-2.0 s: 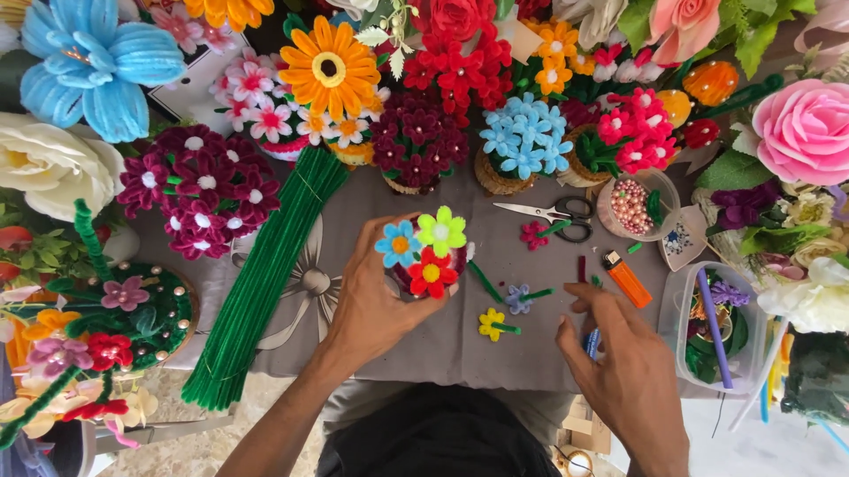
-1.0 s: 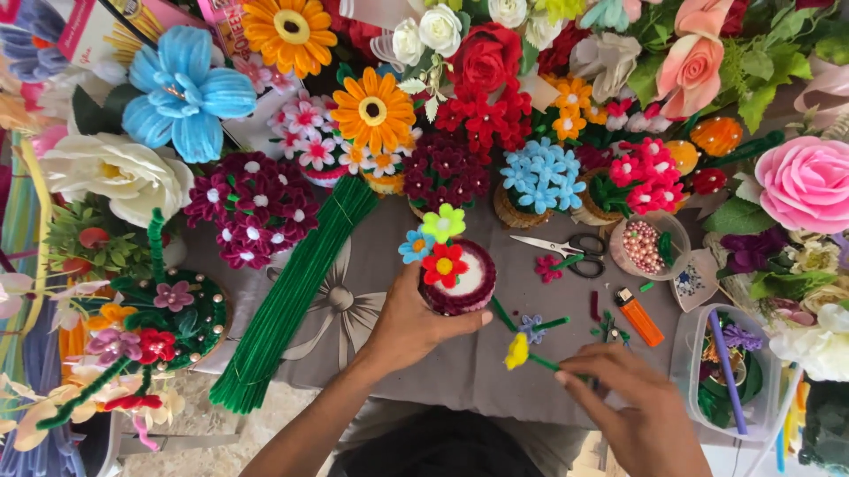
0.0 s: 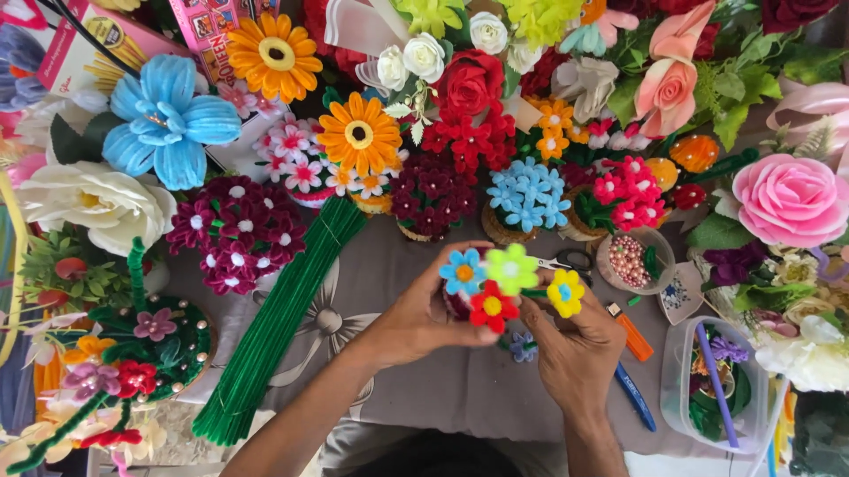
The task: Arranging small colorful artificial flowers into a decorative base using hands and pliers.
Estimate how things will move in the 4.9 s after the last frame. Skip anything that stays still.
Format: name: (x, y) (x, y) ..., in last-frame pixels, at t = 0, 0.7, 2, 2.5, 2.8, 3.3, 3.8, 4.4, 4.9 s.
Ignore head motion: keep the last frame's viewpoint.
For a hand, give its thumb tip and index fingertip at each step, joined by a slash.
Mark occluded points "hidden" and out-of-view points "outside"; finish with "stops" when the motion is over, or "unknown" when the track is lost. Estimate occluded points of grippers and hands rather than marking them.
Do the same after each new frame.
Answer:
maroon pot with pipe-cleaner flowers: (475, 291) (487, 275) (478, 277) (476, 277) (475, 279) stops
yellow pipe-cleaner flower: (564, 293) (563, 283) (535, 275) (531, 275) (530, 277) (529, 276) stops
left hand: (492, 337)/(493, 252) (459, 249)/(490, 236) (459, 253)/(486, 250) (459, 254)/(485, 249) (459, 253)/(486, 251) (461, 253)/(488, 253) (463, 252)/(490, 258) (455, 247)/(489, 259) (455, 248)/(489, 256)
right hand: (523, 303)/(536, 280) (523, 288)/(534, 267) (507, 297)/(517, 271) (504, 294)/(512, 270) (504, 295)/(514, 272) (503, 297)/(510, 270) (499, 298)/(508, 270) (496, 298)/(505, 271) (495, 299)/(503, 277)

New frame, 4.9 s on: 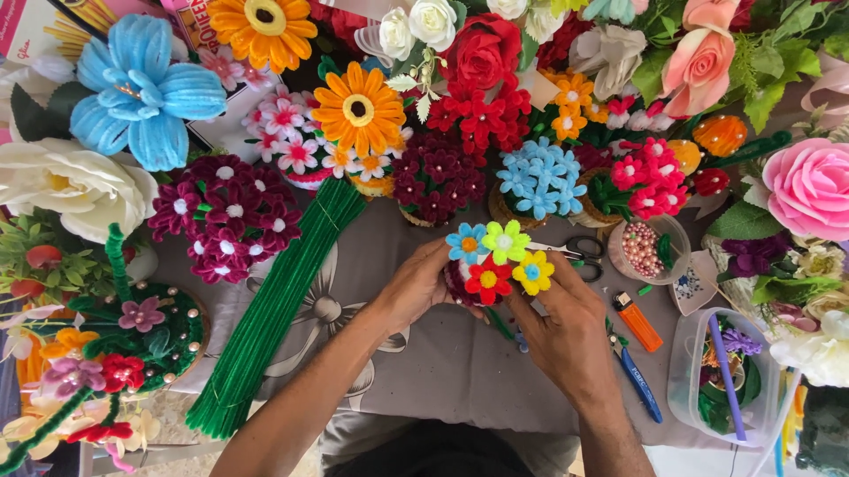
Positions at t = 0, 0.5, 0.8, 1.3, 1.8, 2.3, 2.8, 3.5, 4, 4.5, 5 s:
left hand: (461, 238)/(496, 246) (461, 237)/(495, 247) (463, 239)/(496, 246) (465, 241)/(496, 241) (465, 244)/(493, 247) (466, 244)/(494, 248) (468, 244)/(495, 250) (466, 246)/(493, 248) (472, 250)/(496, 255) (468, 247)/(494, 255) (481, 245)/(495, 255)

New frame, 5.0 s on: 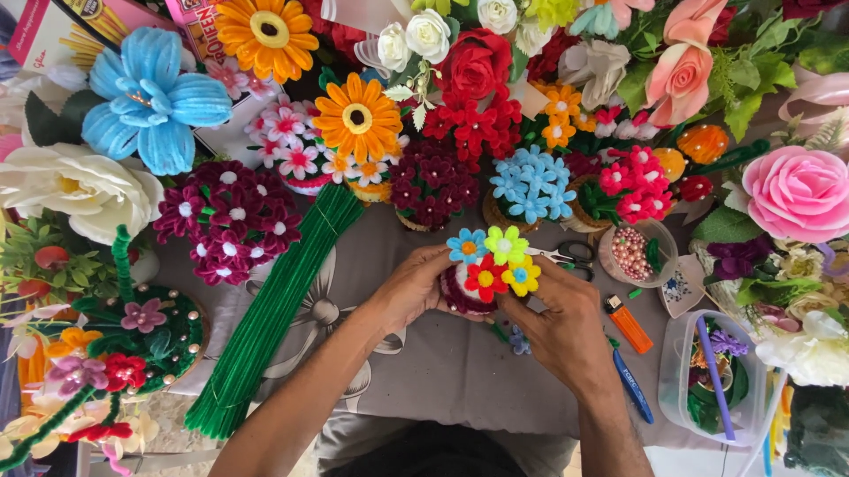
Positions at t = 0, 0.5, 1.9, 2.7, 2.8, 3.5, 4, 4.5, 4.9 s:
left hand: (476, 248)/(489, 258) (475, 248)/(487, 260) (475, 249)/(486, 261) (474, 250)/(487, 259) (474, 249)/(487, 258) (472, 249)/(486, 256) (472, 250)/(484, 258) (459, 251)/(483, 256) (458, 252)/(482, 257)
right hand: (497, 291)/(494, 271) (496, 294)/(494, 269) (495, 301)/(498, 287) (497, 295)/(495, 278) (495, 292)/(494, 276) (495, 292)/(494, 277) (493, 296)/(493, 283) (497, 299)/(511, 299) (504, 301)/(502, 284)

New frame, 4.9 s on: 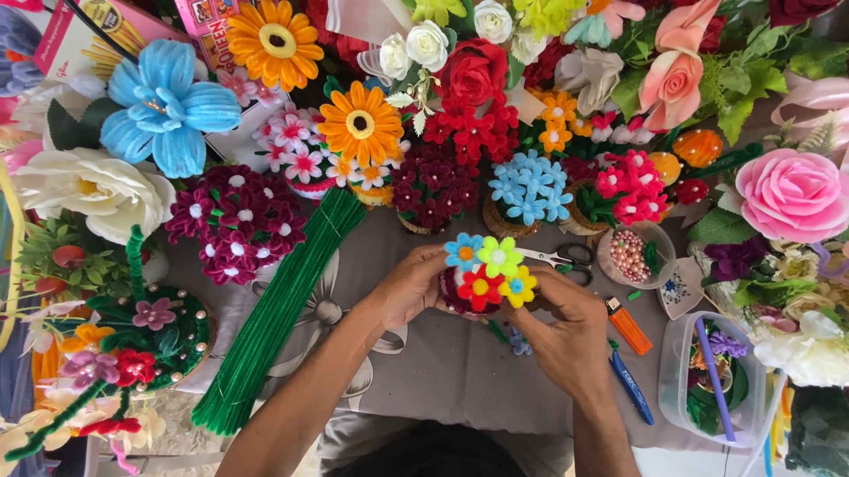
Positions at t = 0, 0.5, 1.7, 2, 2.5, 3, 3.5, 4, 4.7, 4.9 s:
right hand: (502, 297)/(499, 281) (497, 302)/(505, 293) (499, 300)/(505, 290) (496, 299)/(510, 299) (491, 302)/(503, 286) (491, 299)/(505, 295) (496, 293)/(496, 281) (491, 299)/(496, 283) (491, 297)/(491, 289) (489, 296)/(493, 292)

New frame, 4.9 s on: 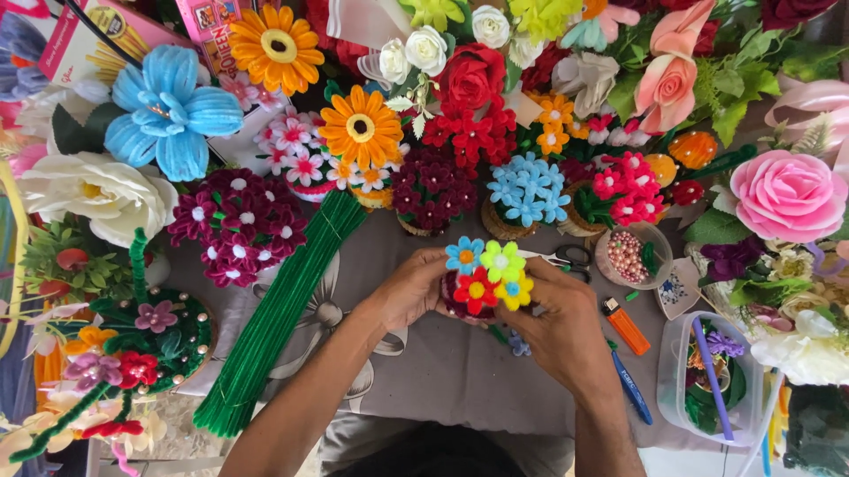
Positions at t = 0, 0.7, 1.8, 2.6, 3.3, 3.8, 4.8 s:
maroon pot with pipe-cleaner flowers: (472, 284) (471, 285) (468, 286) (469, 259) (466, 274) stops
yellow pipe-cleaner flower: (513, 289) (514, 295) (501, 290) (484, 264) (465, 295) (467, 304) (452, 290)
lavender pipe-cleaner flower: (519, 344) (519, 344) (519, 344) (519, 344) (519, 344) (539, 338) (572, 333)
left hand: (469, 254)/(479, 268) (456, 256)/(477, 268) (455, 265)/(474, 264) (446, 254)/(473, 245) (446, 255)/(476, 265) (451, 262)/(476, 258) (442, 257)/(467, 276)
right hand: (489, 297)/(492, 293) (501, 306)/(500, 287) (473, 347)/(508, 246) (467, 312)/(513, 239) (560, 319)/(524, 330) (556, 364)/(527, 358) (530, 351)/(530, 334)

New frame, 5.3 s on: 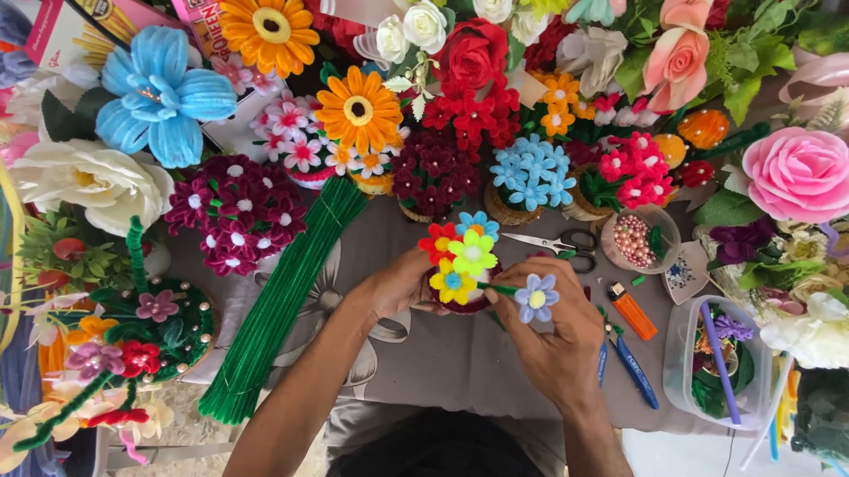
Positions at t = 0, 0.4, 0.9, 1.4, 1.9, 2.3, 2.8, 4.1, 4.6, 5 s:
yellow pipe-cleaner flower: (452, 282) (461, 287) (461, 275) (461, 268) (459, 274) stops
lavender pipe-cleaner flower: (536, 298) (522, 297) (512, 298) (513, 278) (502, 282) (499, 281) (499, 279) (497, 284) stops
left hand: (449, 246)/(471, 266) (451, 254)/(458, 252) (452, 244)/(463, 251) (453, 238)/(462, 258) (452, 244)/(455, 267) (451, 241)/(455, 267) (450, 241)/(456, 255) (453, 238)/(462, 261) stops
right hand: (490, 295)/(496, 288) (487, 296)/(503, 293) (478, 296)/(492, 278) (480, 289)/(488, 272) (480, 289)/(490, 281) (478, 288)/(488, 275) (477, 287)/(486, 277) (476, 287)/(491, 278) stops

